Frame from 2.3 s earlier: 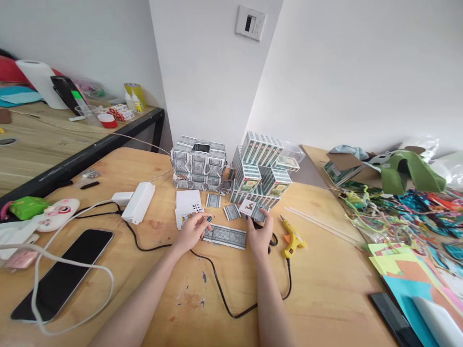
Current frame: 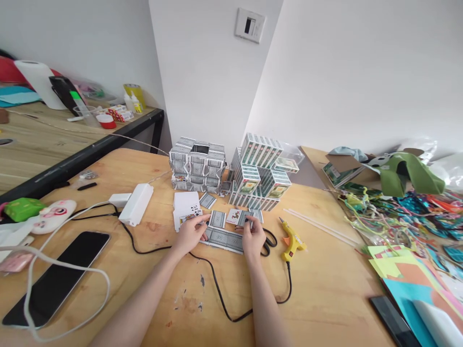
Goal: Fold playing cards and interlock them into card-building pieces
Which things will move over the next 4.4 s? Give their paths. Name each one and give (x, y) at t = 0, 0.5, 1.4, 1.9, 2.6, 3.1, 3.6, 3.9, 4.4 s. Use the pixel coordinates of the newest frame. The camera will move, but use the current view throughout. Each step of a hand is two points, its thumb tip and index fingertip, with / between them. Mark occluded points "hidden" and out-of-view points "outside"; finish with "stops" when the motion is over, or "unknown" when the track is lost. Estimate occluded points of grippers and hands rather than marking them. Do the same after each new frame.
folded playing card piece with joker insert: (241, 219) (241, 218) (242, 218) (239, 219) (233, 218) (228, 222) (227, 224) (226, 226) (224, 227)
folded gray-backed playing card: (217, 219) (217, 219) (217, 219) (217, 219) (211, 219) (204, 219) (203, 223) stops
left hand: (208, 226)/(212, 216) (208, 226)/(211, 214) (207, 225)/(212, 215) (207, 226)/(212, 215) (206, 219)/(206, 219) (200, 214)/(200, 216) (202, 216)/(200, 219) stops
right hand: (247, 222)/(247, 217) (249, 222)/(256, 211) (249, 222)/(255, 213) (247, 222)/(252, 213) (239, 222)/(245, 215) (235, 224)/(238, 216) (234, 226)/(237, 217) (233, 228)/(235, 215) (227, 228)/(228, 225)

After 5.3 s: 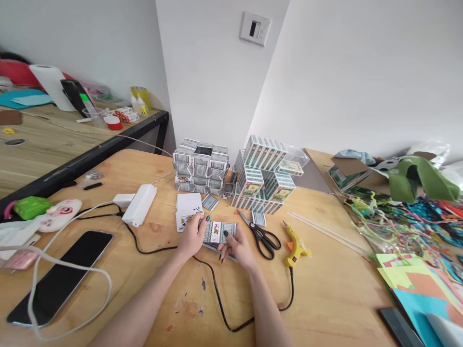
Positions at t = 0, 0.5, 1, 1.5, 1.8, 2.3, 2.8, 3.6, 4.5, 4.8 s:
left hand: (206, 220)/(205, 225) (208, 221)/(206, 226) (208, 221)/(207, 226) (208, 219)/(206, 224) (206, 220)/(205, 225) (207, 220)/(205, 226) (207, 220)/(205, 227) (209, 224)/(209, 227) (211, 228)/(213, 211) (214, 224)/(214, 221)
right hand: (226, 232)/(228, 231) (224, 233)/(226, 232) (224, 233)/(225, 232) (220, 238)/(228, 219) (215, 248)/(219, 225) (215, 250)/(218, 227) (214, 249)/(218, 227) (218, 247)/(221, 225) (234, 229)/(238, 217) (231, 229)/(234, 218)

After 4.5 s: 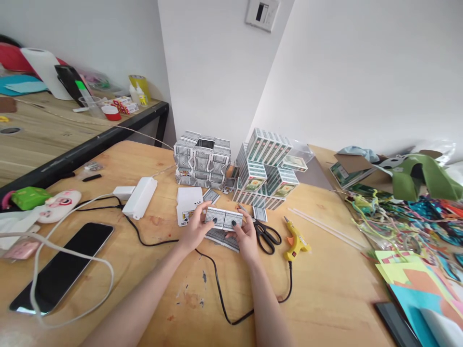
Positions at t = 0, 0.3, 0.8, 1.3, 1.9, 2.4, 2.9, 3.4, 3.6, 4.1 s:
left hand: (212, 222)/(214, 206) (214, 219)/(214, 216) (214, 219)/(215, 216) (213, 218)/(214, 216) (213, 218)/(214, 217) (217, 224)/(216, 219) (215, 221)/(218, 210) (214, 223)/(219, 224) (212, 228)/(222, 215) (215, 223)/(214, 215)
right hand: (235, 224)/(239, 212) (232, 224)/(235, 213) (234, 223)/(237, 216) (234, 223)/(237, 215) (229, 226)/(233, 215) (228, 226)/(234, 215) (234, 227)/(240, 209) (238, 222)/(245, 207) (238, 222)/(240, 209) (224, 230)/(236, 209)

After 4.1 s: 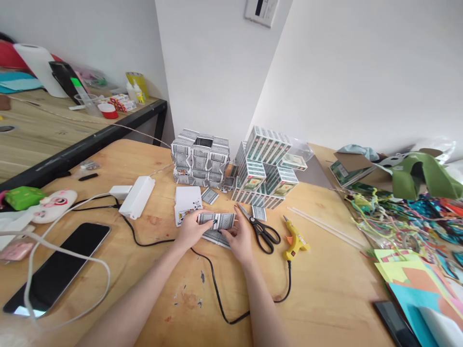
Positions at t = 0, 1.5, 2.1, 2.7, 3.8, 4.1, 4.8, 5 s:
left hand: (214, 222)/(213, 215) (220, 229)/(225, 228) (218, 227)/(220, 220) (224, 235)/(229, 219) (222, 229)/(226, 217) stops
right hand: (223, 230)/(235, 208) (232, 226)/(241, 224) (239, 221)/(240, 219) (236, 219)/(235, 208) (229, 220)/(227, 222) stops

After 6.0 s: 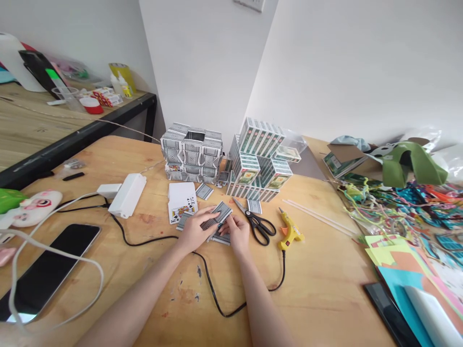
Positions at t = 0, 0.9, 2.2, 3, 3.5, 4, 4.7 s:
folded playing card piece with joker insert: (220, 214) (222, 218) (217, 223) (216, 226) (218, 221) (221, 214) (223, 213)
left hand: (216, 224)/(221, 214) (215, 226)/(223, 217) (208, 213)/(206, 213) (210, 214)/(206, 218) (207, 213)/(203, 221) (207, 207)/(211, 204) (212, 202)/(213, 207)
right hand: (227, 215)/(223, 222) (226, 218)/(229, 214) (212, 234)/(217, 214) (210, 237)/(213, 216) (214, 230)/(220, 210) (218, 224)/(224, 206) (233, 211)/(232, 204)

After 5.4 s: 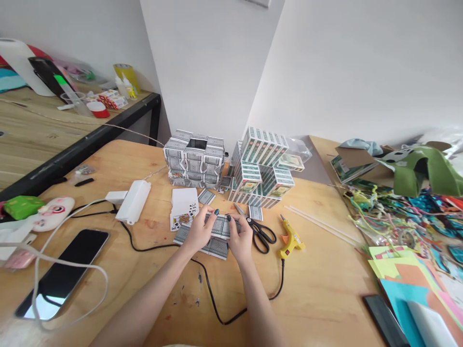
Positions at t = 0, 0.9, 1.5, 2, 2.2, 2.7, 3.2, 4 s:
folded playing card piece with joker insert: (222, 227) (224, 229) (225, 232) (225, 231) (222, 222) (221, 221) (231, 214) (227, 220)
face-up court playing card: (182, 221) (182, 221) (182, 221) (182, 221) (182, 221) (184, 217) (186, 214) (187, 210)
left hand: (216, 213)/(215, 216) (216, 218)/(216, 218) (219, 221)/(217, 219) (217, 222)/(218, 219) (209, 214)/(212, 208) (190, 221)/(191, 210) (181, 219)/(180, 214) (186, 204)/(187, 204)
right hand: (232, 220)/(228, 218) (224, 240)/(226, 221) (221, 242)/(225, 224) (221, 242)/(223, 222) (223, 233)/(225, 215) (224, 231)/(227, 215) (232, 225)/(239, 211) (231, 227)/(243, 217)

